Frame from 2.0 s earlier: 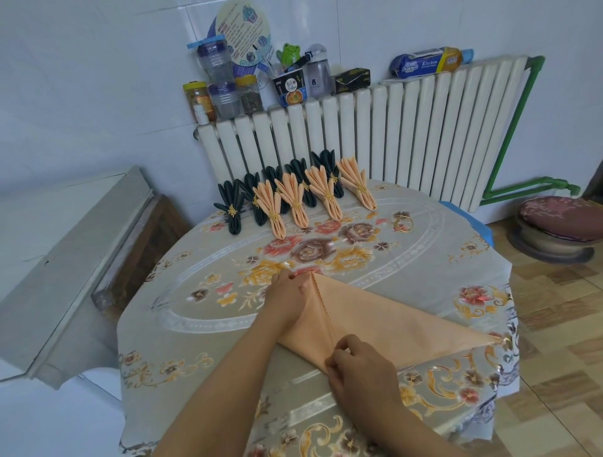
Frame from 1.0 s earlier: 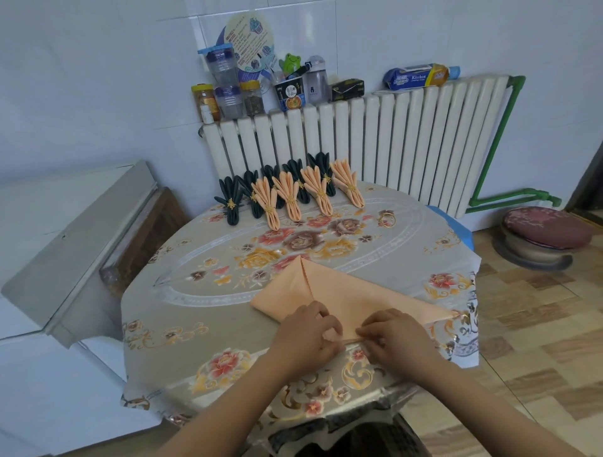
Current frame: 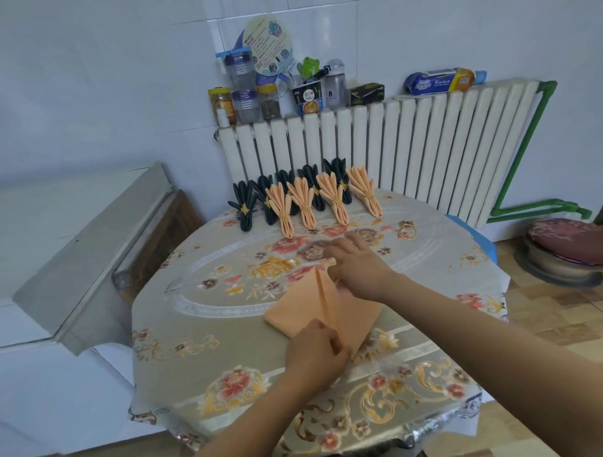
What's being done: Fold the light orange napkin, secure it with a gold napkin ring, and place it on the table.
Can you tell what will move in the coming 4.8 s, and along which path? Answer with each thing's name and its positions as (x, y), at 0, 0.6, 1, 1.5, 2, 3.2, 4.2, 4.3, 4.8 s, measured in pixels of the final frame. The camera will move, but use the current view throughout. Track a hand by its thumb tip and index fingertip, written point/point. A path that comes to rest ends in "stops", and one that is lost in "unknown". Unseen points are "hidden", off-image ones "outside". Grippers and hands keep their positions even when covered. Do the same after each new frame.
light orange napkin: (325, 311) (312, 308) (311, 307) (314, 302) (306, 328) (313, 329) (321, 336) (320, 338) (316, 338)
left hand: (352, 343)/(342, 350) (340, 339)/(337, 318) (339, 339)/(336, 317) (315, 330)/(332, 322) (338, 345)/(336, 322) (294, 329)/(278, 334) (336, 312)/(337, 308) (333, 305)/(335, 302) (325, 334)/(335, 324)
right hand: (346, 282)/(338, 279) (324, 281)/(319, 268) (325, 280)/(315, 269) (325, 364)/(323, 352) (370, 367)/(365, 363) (352, 343)/(353, 344) (351, 334)/(341, 327) (352, 332)/(342, 326) (355, 342)/(356, 327)

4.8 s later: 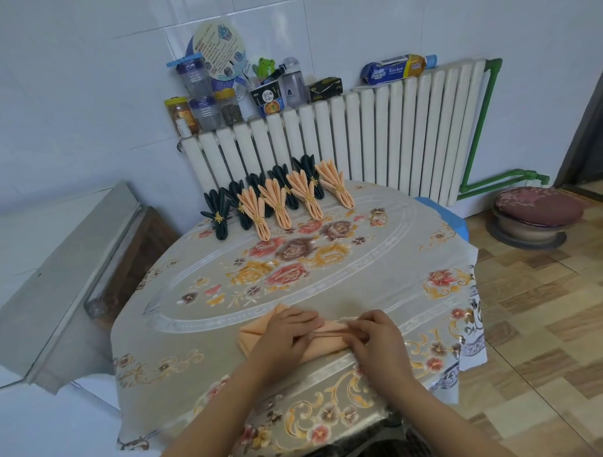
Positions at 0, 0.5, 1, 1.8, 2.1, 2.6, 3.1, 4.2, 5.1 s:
light orange napkin: (306, 336) (303, 338) (300, 347) (302, 346) (302, 345) (292, 332) (285, 335) (287, 333) (278, 316)
left hand: (314, 331)/(324, 319) (312, 337)/(315, 330) (313, 340)/(311, 334) (317, 340)/(313, 320) (317, 338)/(306, 329) (294, 319)/(289, 315) (281, 338)/(279, 327) (273, 332)/(290, 315) (289, 311)/(292, 305)
right hand: (345, 335)/(344, 320) (354, 364)/(349, 352) (323, 329)/(331, 322) (323, 333)/(334, 323) (328, 331)/(336, 325) (325, 329)/(324, 312) (328, 353)/(326, 341) (316, 324)/(313, 325) (319, 331)/(325, 328)

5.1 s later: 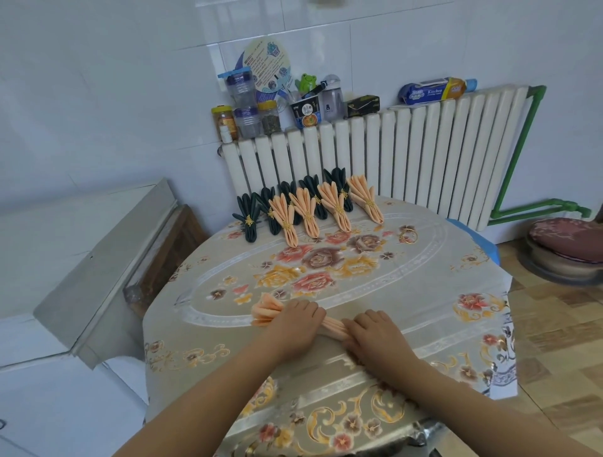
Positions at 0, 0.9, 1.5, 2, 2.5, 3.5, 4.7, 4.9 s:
light orange napkin: (306, 318) (325, 262) (331, 217) (293, 178) (275, 169) (254, 186) (265, 214) (259, 220)
gold leaf napkin ring: (407, 236) (407, 236) (396, 223) (358, 157) (293, 149) (264, 168) (268, 207) (256, 210)
left hand: (318, 315)/(320, 309) (328, 262)/(326, 255) (331, 211)/(333, 213) (293, 172)/(293, 174) (290, 163)/(291, 166) (261, 186)/(268, 181) (263, 216)/(266, 223) (255, 222)/(258, 227)
right hand: (346, 338)/(351, 336) (374, 259)/(378, 254) (383, 227)/(394, 224) (348, 174)/(355, 169) (281, 172)/(300, 170) (260, 189)/(267, 187) (264, 225)/(278, 217) (259, 213)/(265, 219)

